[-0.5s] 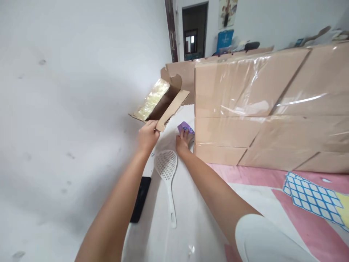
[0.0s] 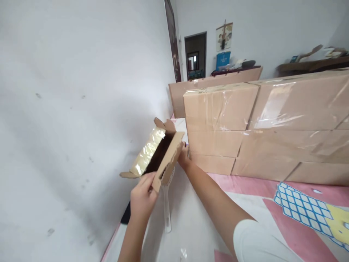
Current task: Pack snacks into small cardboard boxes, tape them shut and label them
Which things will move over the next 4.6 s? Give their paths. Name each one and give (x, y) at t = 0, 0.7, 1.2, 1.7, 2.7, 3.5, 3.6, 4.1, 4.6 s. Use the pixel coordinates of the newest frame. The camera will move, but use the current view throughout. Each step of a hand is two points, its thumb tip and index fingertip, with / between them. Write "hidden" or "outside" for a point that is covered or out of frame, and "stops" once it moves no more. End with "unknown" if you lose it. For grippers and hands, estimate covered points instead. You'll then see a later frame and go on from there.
small cardboard box with shiny taped flaps: (158, 154) outside outside outside outside outside outside hidden hidden
purple tissue pack: (200, 147) (270, 170) hidden hidden hidden hidden hidden hidden hidden
left hand: (155, 182)/(158, 175) outside outside outside outside/(274, 259) outside/(247, 226) outside/(243, 225) unknown

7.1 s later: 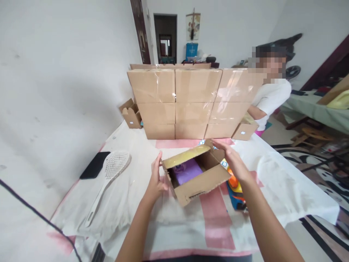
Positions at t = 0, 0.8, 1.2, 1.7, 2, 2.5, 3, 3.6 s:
small cardboard box with shiny taped flaps: (195, 173) (191, 172) (188, 169) (190, 171) (191, 173) (191, 170) (186, 159) (183, 162)
orange and blue tape dispenser with yellow roll: (236, 191) (236, 191) (236, 191) (236, 191) (236, 191) (243, 184) (234, 185) (230, 167)
left hand: (167, 189)/(160, 155) (167, 154)/(160, 150) (164, 166)/(163, 157) (176, 190)/(165, 159) (166, 167)/(163, 158) (191, 183)/(191, 165) (185, 172)/(189, 158) (223, 179)/(224, 182)
right hand: (227, 149)/(216, 143) (205, 163)/(197, 162) (198, 160)/(197, 144) (218, 157)/(205, 151) (216, 164)/(217, 148) (235, 167)/(244, 156) (233, 181)/(228, 174) (238, 154)/(220, 152)

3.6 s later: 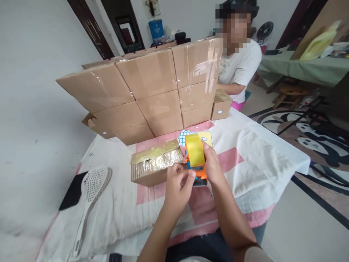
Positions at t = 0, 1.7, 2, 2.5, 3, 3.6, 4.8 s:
orange and blue tape dispenser with yellow roll: (195, 159) (218, 157) stops
strip of clear tape: hidden (175, 179) (158, 186) (159, 193) (145, 199) (140, 188) (141, 161)
left hand: (193, 172)/(197, 173) (136, 189)/(141, 189) (138, 187)/(143, 187) (153, 196)/(157, 209) (147, 207)/(154, 210) (147, 190)/(154, 188) (147, 177)/(147, 171)
right hand: (203, 141)/(189, 143) (214, 147)/(215, 146) (212, 151)/(221, 144) (165, 187)/(164, 190) (141, 198)/(140, 188) (140, 184)/(127, 189) (140, 155)/(127, 150)

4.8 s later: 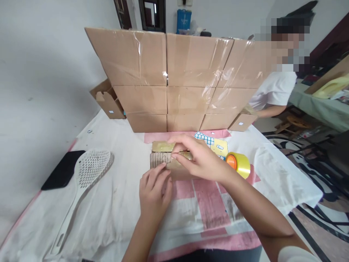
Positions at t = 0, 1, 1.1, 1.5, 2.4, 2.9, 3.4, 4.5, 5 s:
small blue-edged label sticker: (220, 147) (220, 147) (220, 147) (220, 147) (225, 156) (229, 160) (223, 164) (229, 166) (229, 162)
white label backing paper: hidden hidden hidden hidden hidden hidden hidden (217, 161) (219, 138)
left hand: (167, 178)/(170, 172) (174, 175)/(174, 164) (174, 176)/(176, 163) (177, 172)/(179, 158) (220, 163)/(228, 157) (223, 165)/(232, 161) (218, 165)/(222, 165) (218, 161)/(219, 163) (220, 135)/(214, 139)
right hand: (177, 155)/(166, 146) (179, 138)/(174, 122) (202, 130)/(198, 122) (225, 150)/(218, 145) (230, 157)/(227, 159) (233, 163)/(228, 162) (227, 167)/(223, 168) (232, 170)/(233, 172) (228, 163)/(232, 166)

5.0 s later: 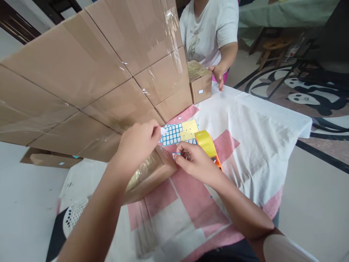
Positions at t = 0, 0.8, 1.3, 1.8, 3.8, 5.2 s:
small cardboard box with shiny taped flaps: (148, 175) (148, 175) (141, 179) (127, 194) (169, 119) (223, 92)
small blue-edged label sticker: (176, 156) (176, 157) (172, 160) (163, 195) hidden hidden
white label backing paper: (163, 132) (193, 131) stops
left hand: (157, 130)/(158, 136) (186, 127)/(188, 126) (144, 155)/(140, 161) (145, 174)/(140, 177) (99, 148)/(103, 132) (46, 171)/(30, 169)
right hand: (176, 157)/(180, 159) (177, 159)/(179, 161) (167, 162)/(175, 163) (165, 197)/(167, 202) (201, 169)/(205, 136) (81, 172)/(82, 170)

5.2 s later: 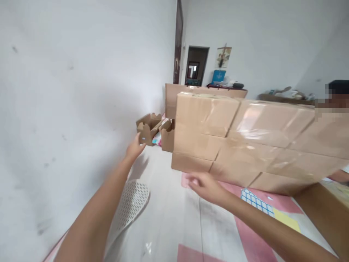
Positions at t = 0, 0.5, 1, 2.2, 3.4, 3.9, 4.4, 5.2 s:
small cardboard box with notched flaps: (149, 128) (149, 126) (139, 124) outside outside outside outside outside
pink and turquoise wipes packet: (157, 140) (157, 141) (158, 141) outside outside outside outside hidden
left hand: (146, 144)/(141, 134) (153, 137)/(151, 134) (137, 142)/(138, 142) outside/(202, 252) outside/(215, 249) outside/(203, 240) outside/(208, 246) outside/(233, 260)
right hand: (190, 180)/(190, 178) (154, 137)/(154, 139) (154, 142)/(152, 144) outside outside outside outside outside

